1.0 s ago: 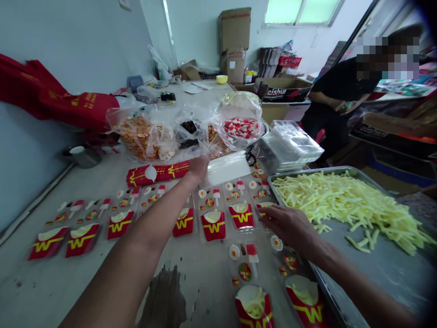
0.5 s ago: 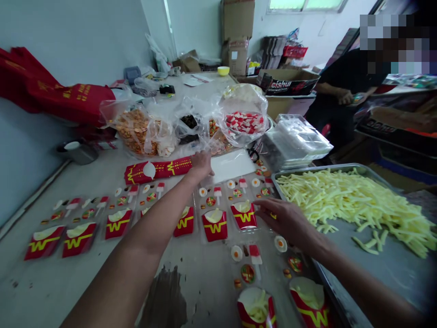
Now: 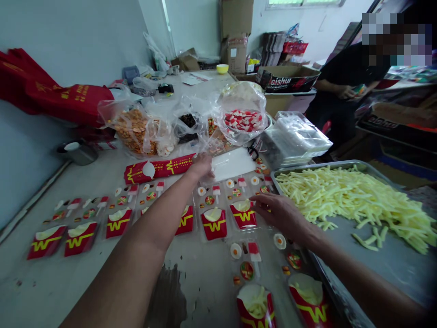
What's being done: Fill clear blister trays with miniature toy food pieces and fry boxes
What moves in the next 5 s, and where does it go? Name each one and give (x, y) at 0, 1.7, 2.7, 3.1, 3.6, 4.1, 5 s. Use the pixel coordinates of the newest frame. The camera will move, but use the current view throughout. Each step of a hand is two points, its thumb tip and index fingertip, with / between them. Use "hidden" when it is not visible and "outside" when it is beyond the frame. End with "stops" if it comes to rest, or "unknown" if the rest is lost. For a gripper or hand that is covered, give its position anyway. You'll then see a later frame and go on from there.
stack of clear plastic bags: (231, 164) (195, 164) outside outside outside outside outside
blister tray with red fry box: (52, 231) (52, 231) (52, 231) (52, 231) (52, 231) (50, 242) (51, 229)
left hand: (212, 177)/(210, 161) (176, 170)/(161, 167) outside outside (93, 313)/(88, 313) outside outside
right hand: (254, 205)/(250, 201) (257, 207)/(253, 195) outside outside outside (37, 254)/outside (25, 259)/outside

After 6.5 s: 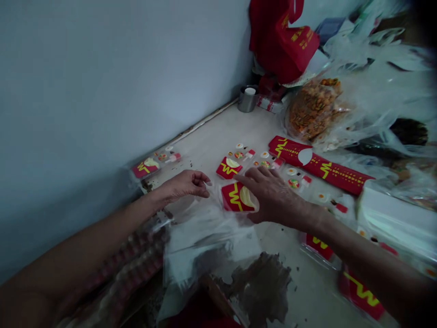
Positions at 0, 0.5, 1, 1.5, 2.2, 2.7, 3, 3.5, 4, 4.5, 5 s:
blister tray with red fry box: (246, 198) (236, 218) (229, 229) (227, 230) (209, 220) (218, 221) (232, 226) (198, 213) (178, 178) stops
clear plastic sleeve: (195, 219) (190, 238) (184, 242) (186, 233) (190, 230) (202, 217) (226, 223) (198, 213) (178, 178) stops
left hand: (210, 197)/(210, 186) (200, 217)/(204, 206) (199, 218)/(203, 210) (214, 214)/(220, 211) (202, 220)/(202, 213) (229, 234)/(227, 235) (222, 221)/(222, 223) (234, 228)/(235, 226) (228, 229)/(219, 206) (217, 208)/(211, 207) (208, 196)/(206, 195)
right hand: (247, 211)/(235, 179) (237, 239)/(231, 196) (233, 254)/(221, 209) (225, 253)/(224, 207) (203, 240)/(215, 207) (225, 264)/(237, 226) (248, 257)/(259, 226) (226, 226)/(231, 223) (197, 146)/(197, 145) (240, 177)/(220, 161) (239, 171)/(216, 158)

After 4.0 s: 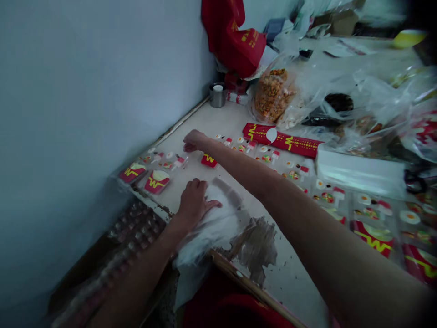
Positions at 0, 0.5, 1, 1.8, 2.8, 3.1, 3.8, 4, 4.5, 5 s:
blister tray with red fry box: (212, 155) (212, 155) (211, 156) (240, 143) (263, 196) (253, 193) (248, 216) (244, 226) (240, 218) (246, 217)
clear plastic sleeve: hidden hidden (186, 214) (205, 217) (197, 220) (196, 224) (195, 226) (198, 230) (202, 222) (207, 208)
left hand: (220, 207)/(209, 191) (207, 192)/(201, 192) (197, 182)/(195, 183) (210, 184)/(201, 186) (230, 190)/(224, 182) (225, 200)/(221, 191) (225, 206)/(226, 201) (234, 214)/(243, 199) (222, 220)/(225, 208) (229, 212)/(233, 215)
right hand: (179, 143)/(179, 142) (222, 163)/(202, 153) (221, 159)/(198, 151) (239, 160)/(225, 127) (266, 212)/(248, 181) (252, 210)/(246, 176) (250, 234)/(238, 197) (245, 246)/(237, 204) (246, 245)/(257, 208) (262, 247)/(274, 214)

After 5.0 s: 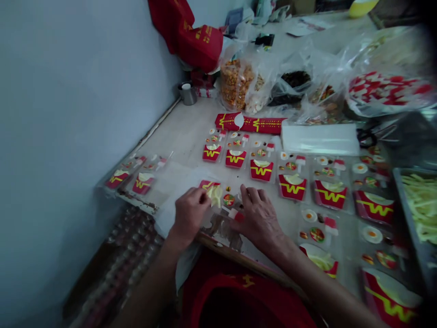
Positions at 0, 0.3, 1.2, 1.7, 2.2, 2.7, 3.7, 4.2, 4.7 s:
blister tray with red fry box: (220, 196) (207, 198) (196, 203) (190, 196) (123, 163) stops
blister tray with red fry box: (214, 145) (214, 145) (214, 145) (214, 145) (214, 145) (214, 145) (221, 152) (231, 152) (232, 156)
clear plastic sleeve: (188, 196) (178, 192) (196, 203) (190, 196) (123, 163) stops
clear plastic sleeve: hidden hidden hidden hidden hidden hidden (175, 203) (188, 213) (196, 214)
left hand: (203, 194)/(206, 195) (202, 199)/(206, 201) (224, 214)/(229, 215) (179, 210)/(180, 177) (168, 167)/(160, 161) (184, 174)/(180, 176) (181, 175)/(179, 176) (199, 178)/(198, 183) (210, 179)/(202, 181)
right hand: (236, 217)/(241, 188) (228, 221)/(232, 190) (223, 208)/(228, 214) (205, 181)/(207, 183) (230, 167)/(231, 168) (202, 160)/(201, 159) (224, 163)/(208, 138) (230, 164)/(221, 130) (232, 167)/(221, 134)

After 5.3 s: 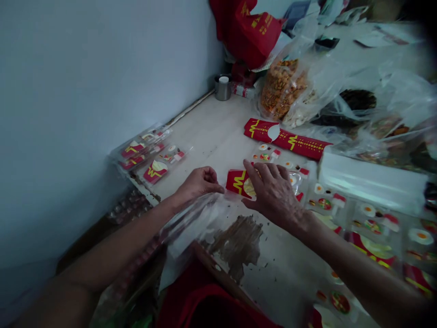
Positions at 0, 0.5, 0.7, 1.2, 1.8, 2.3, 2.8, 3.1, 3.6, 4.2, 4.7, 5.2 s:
blister tray with red fry box: (249, 184) (241, 208) (239, 216) (227, 240) (239, 234) (242, 234) (222, 218) (222, 218) (213, 219) (157, 162) stops
blister tray with red fry box: (265, 156) (265, 156) (265, 156) (265, 156) (265, 156) (265, 156) (265, 156) (265, 156) (265, 156) (265, 156) (246, 176) (236, 175)
clear plastic sleeve: (191, 219) (174, 230) (164, 242) (189, 226) (198, 222) (206, 212) (207, 208) (218, 215) (213, 218) (157, 162) stops
left hand: (226, 192)/(216, 181) (217, 195)/(212, 184) (216, 204)/(214, 193) (224, 223)/(241, 203) (219, 227)/(224, 218) (233, 224)/(233, 225) (237, 233)/(240, 234) (233, 229)/(235, 230) (204, 253)/(218, 210) (191, 175)/(188, 165) (200, 176)/(194, 177) (207, 172)/(203, 172)
right hand: (245, 197)/(242, 162) (240, 221)/(232, 187) (241, 232)/(228, 197) (225, 254)/(222, 214) (249, 265)/(262, 235) (251, 267)/(265, 238) (235, 257)/(257, 220) (252, 248)/(244, 252) (235, 224)/(229, 234) (264, 178)/(264, 177) (250, 195)/(240, 173) (247, 184)/(227, 162)

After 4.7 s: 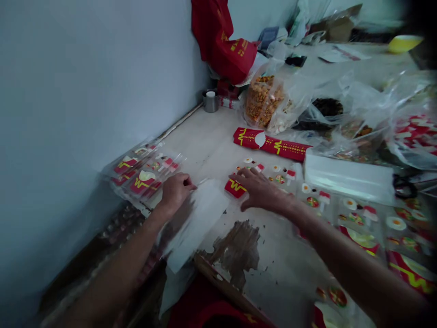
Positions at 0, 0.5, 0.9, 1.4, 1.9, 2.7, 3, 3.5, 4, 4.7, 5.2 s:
blister tray with red fry box: (240, 181) (230, 182) (246, 178) (248, 192) (226, 203) (225, 199) (225, 198) (226, 185) (224, 196) (225, 212) (222, 233)
clear plastic sleeve: hidden (181, 207) (183, 217) (179, 229) (173, 244) (172, 255) (171, 255) (170, 258) (170, 263) (172, 230) (177, 243)
left hand: (196, 186)/(190, 188) (203, 182)/(198, 181) (202, 186)/(196, 184) (208, 200)/(202, 199) (179, 198)/(165, 201) (190, 206)/(179, 207) (193, 209)/(180, 209) (192, 212)/(180, 210) (200, 220)/(192, 213) (198, 203)/(194, 189) (213, 221)/(226, 208)
right hand: (245, 200)/(233, 180) (241, 189)/(220, 170) (254, 190)/(238, 160) (260, 207)/(239, 180) (225, 221)/(217, 187) (226, 204)/(224, 199) (223, 203)/(222, 193) (219, 201)/(218, 168) (224, 208)/(212, 177) (229, 223)/(214, 194) (223, 252)/(217, 211)

